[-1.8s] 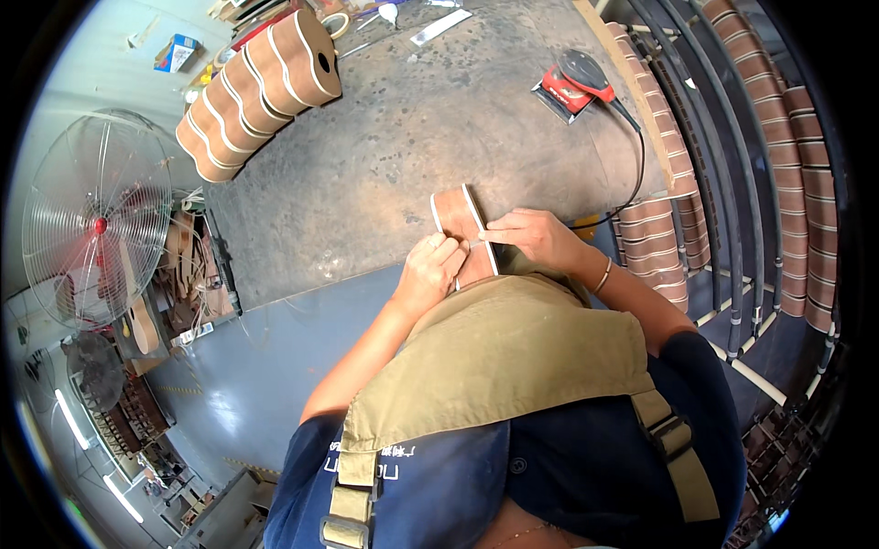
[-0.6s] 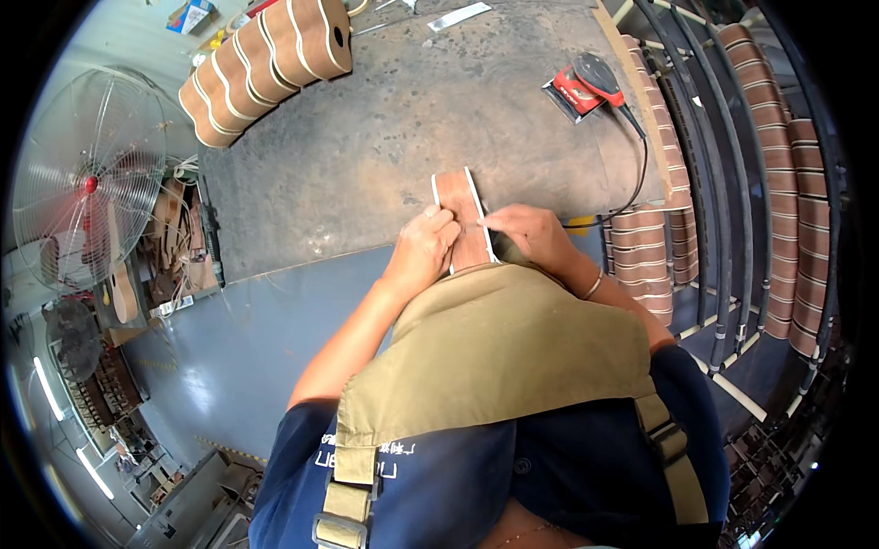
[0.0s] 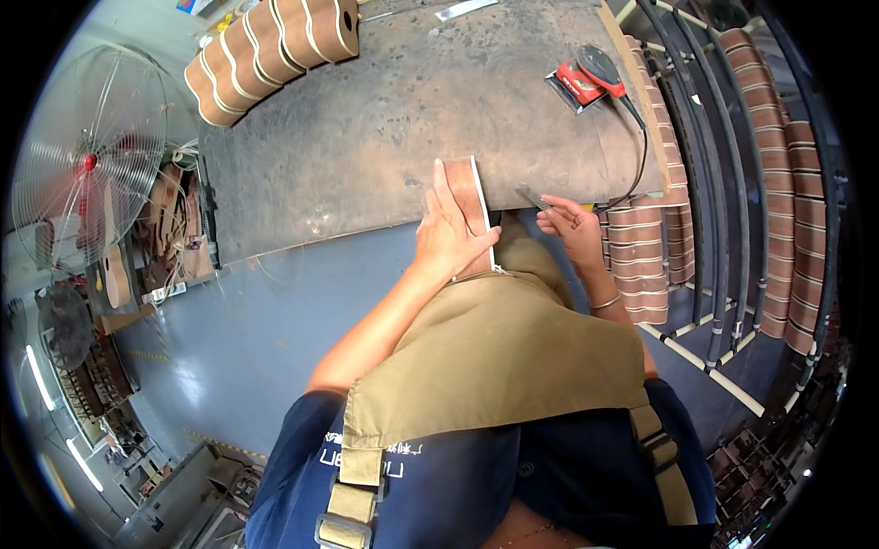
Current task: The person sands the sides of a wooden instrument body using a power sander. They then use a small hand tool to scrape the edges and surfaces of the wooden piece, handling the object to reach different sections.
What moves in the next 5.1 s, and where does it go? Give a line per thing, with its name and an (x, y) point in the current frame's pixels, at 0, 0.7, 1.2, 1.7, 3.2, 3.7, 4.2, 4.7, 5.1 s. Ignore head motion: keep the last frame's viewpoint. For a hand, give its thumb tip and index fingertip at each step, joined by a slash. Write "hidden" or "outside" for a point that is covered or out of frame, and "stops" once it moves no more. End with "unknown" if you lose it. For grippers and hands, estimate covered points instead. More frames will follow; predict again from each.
wooden ukulele body with white binding: (470, 213) (472, 189) (473, 220) (468, 210) (466, 200) stops
thin metal scraper blade: (533, 199) (534, 171) (517, 208) (475, 140) (446, 162) (457, 221) (447, 163) (461, 243) (469, 152)
left hand: (494, 233)/(426, 166) (455, 198)/(432, 180) (484, 253)/(441, 207) (467, 205)/(433, 160) (423, 172)/(433, 166) (427, 237)/(444, 226) (423, 180)/(435, 171) (440, 250)/(445, 248) (448, 156)/(449, 155)
right hand: (550, 210)/(545, 198) (533, 184)/(515, 190) (524, 214)/(518, 222) (488, 151)/(489, 145) (465, 165)/(463, 163) (474, 225)/(470, 222) (472, 171)/(463, 165) (483, 245)/(484, 237) (488, 152)/(482, 149)

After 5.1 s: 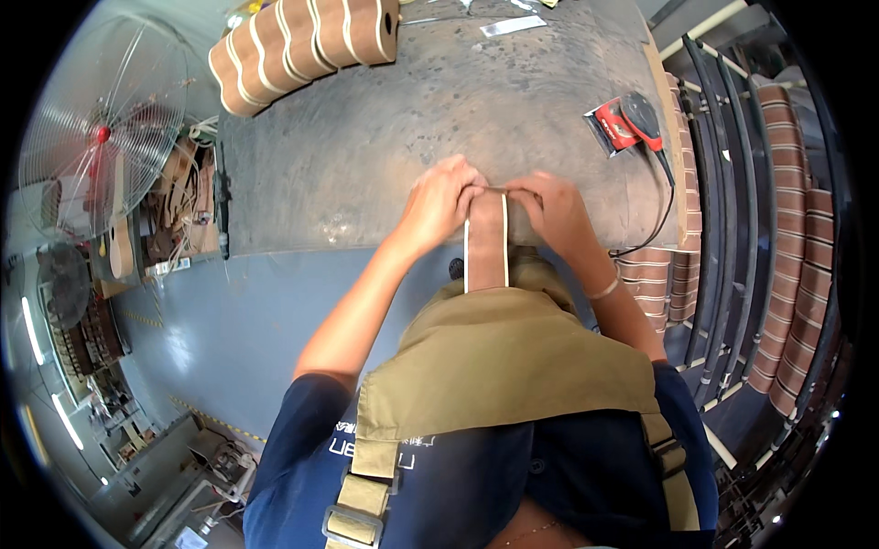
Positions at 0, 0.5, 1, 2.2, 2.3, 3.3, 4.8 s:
wooden ukulele body with white binding: (486, 239) (486, 239) (486, 239) (486, 239) (486, 239) (488, 255) (503, 178)
thin metal scraper blade: (496, 189) (488, 212) (490, 192) (493, 186) (493, 189) (569, 248) (466, 182)
left hand: (474, 191)/(475, 189) (469, 215)/(475, 214) (467, 191)/(471, 191) (483, 190)/(477, 189) (482, 194)/(476, 194) (483, 231)/(507, 225) (502, 231)/(463, 203)
right hand: (515, 193)/(509, 187) (519, 225)/(505, 206) (510, 200)/(499, 190) (524, 195)/(506, 187) (524, 199)/(506, 191) (570, 270)/(568, 260) (496, 186)/(476, 173)

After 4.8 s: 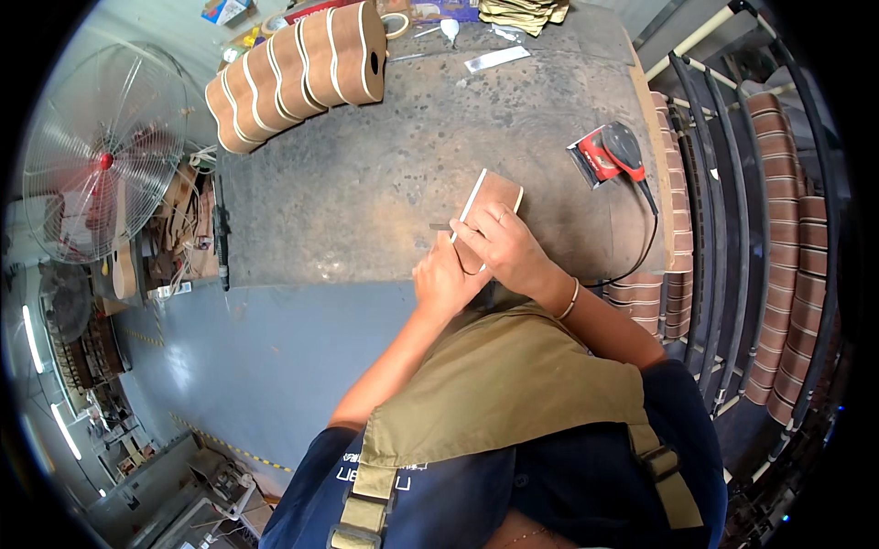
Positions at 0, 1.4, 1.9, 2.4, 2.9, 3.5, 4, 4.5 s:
wooden ukulele body with white binding: (486, 217) (476, 226) (475, 227) (469, 224) (469, 222) (470, 223) (469, 225) (472, 230)
thin metal scraper blade: (448, 226) (484, 185) (508, 174) (514, 192) (501, 187) (470, 261) (516, 188) (485, 231)
right hand: (477, 229)/(458, 218) (484, 208)/(469, 190) (520, 182)/(513, 175) (515, 202)/(505, 192) (518, 208)/(506, 195) (493, 275)/(482, 250) (522, 208)/(517, 198) (505, 246)/(496, 230)

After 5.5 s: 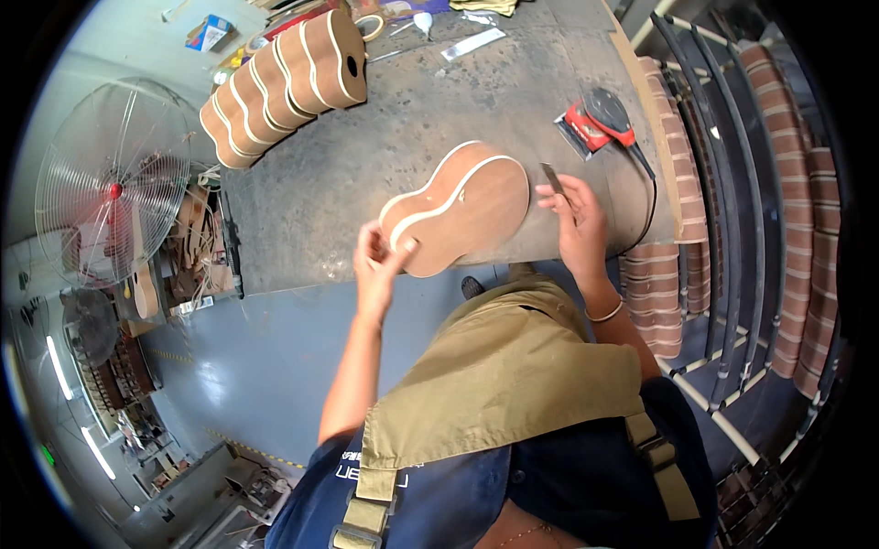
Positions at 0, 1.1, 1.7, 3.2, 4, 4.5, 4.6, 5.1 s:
thin metal scraper blade: (554, 181) (409, 153) (488, 188) (479, 157) (483, 229) (485, 274) (486, 282) (550, 218)
left hand: (415, 243)/(397, 227) (421, 179)/(388, 165) (443, 163)/(441, 140) (451, 222)/(416, 209) (449, 206)/(419, 196) (442, 288)/(433, 232) (439, 282)/(434, 237) (421, 168)/(406, 154)
right hand: (557, 195)/(554, 178) (419, 147)/(410, 148) (497, 188)/(487, 185) (486, 161)/(479, 154) (440, 272)/(437, 265) (486, 268)/(478, 260) (487, 271)/(478, 262) (547, 217)/(538, 214)

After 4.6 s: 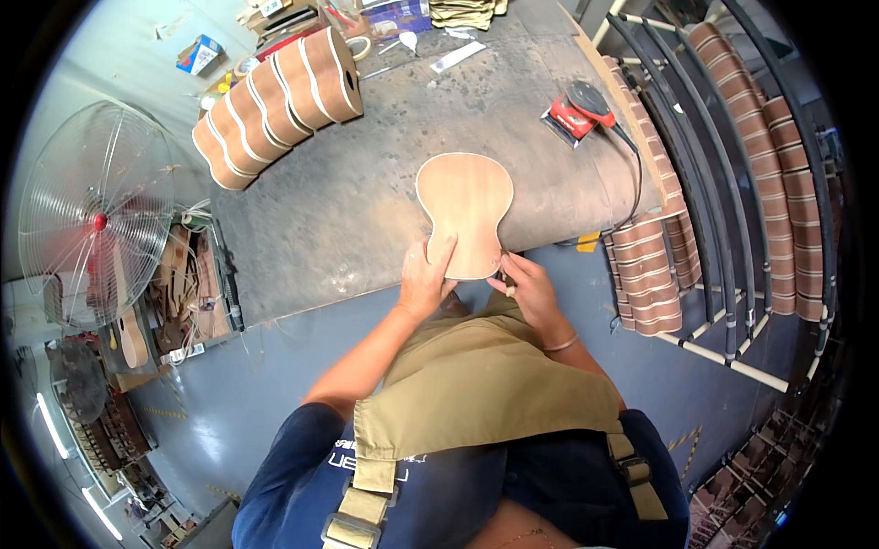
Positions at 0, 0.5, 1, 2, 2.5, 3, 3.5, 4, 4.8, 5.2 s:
thin metal scraper blade: (504, 272) (554, 203) (432, 151) (429, 149) (441, 165) (449, 182) (489, 207) (498, 214) (500, 161) (417, 160)
left hand: (455, 281)/(450, 233) (428, 170)/(410, 161) (449, 188)/(427, 160) (449, 187)/(421, 163) (451, 189)/(417, 168) (447, 192)/(415, 171) (443, 194)/(415, 171) (443, 190)/(420, 166) (444, 183)/(419, 164) (443, 191)/(417, 168)
right hand: (504, 260)/(492, 255) (551, 202)/(542, 202) (444, 148)/(435, 148) (441, 147)/(430, 147) (457, 165)/(438, 167) (470, 177)/(450, 179) (502, 198)/(487, 208) (517, 218)/(498, 215) (505, 163)/(498, 158) (427, 157)/(417, 158)

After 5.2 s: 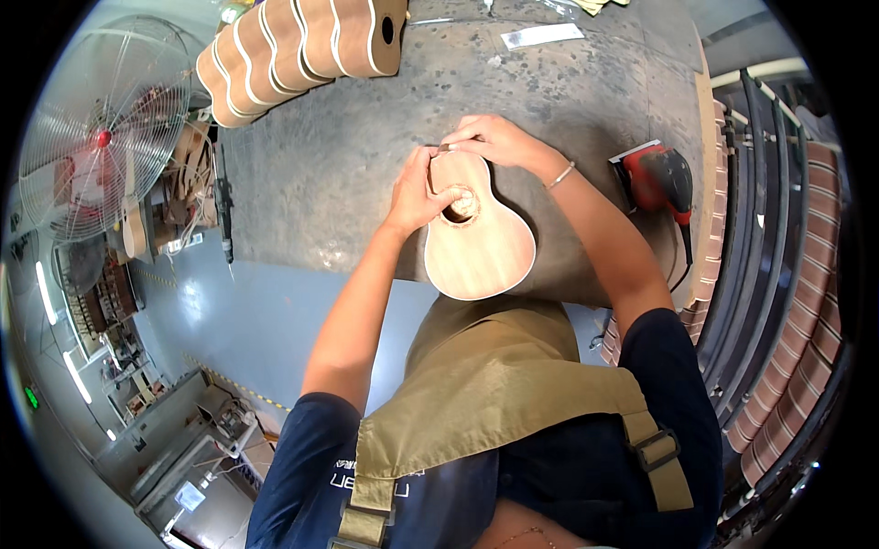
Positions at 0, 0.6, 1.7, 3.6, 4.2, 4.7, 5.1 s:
wooden ukulele body with white binding: (475, 228) (472, 227) (477, 231) (475, 238) (475, 236) (475, 223) (478, 147)
thin metal scraper blade: (444, 147) (488, 201) (552, 248) (490, 251) (516, 286) (536, 314) (537, 282)
left hand: (462, 193)/(442, 156) (460, 189)/(439, 155) (461, 251)/(491, 204) (475, 255)/(504, 200) (479, 250)/(508, 197) (440, 270)/(442, 279) (440, 186)/(420, 182)
right hand: (456, 148)/(445, 143) (501, 207)/(488, 199) (556, 256)/(551, 244) (492, 258)/(496, 246) (420, 331)/(415, 325) (528, 307)/(524, 310) (528, 278)/(534, 277)

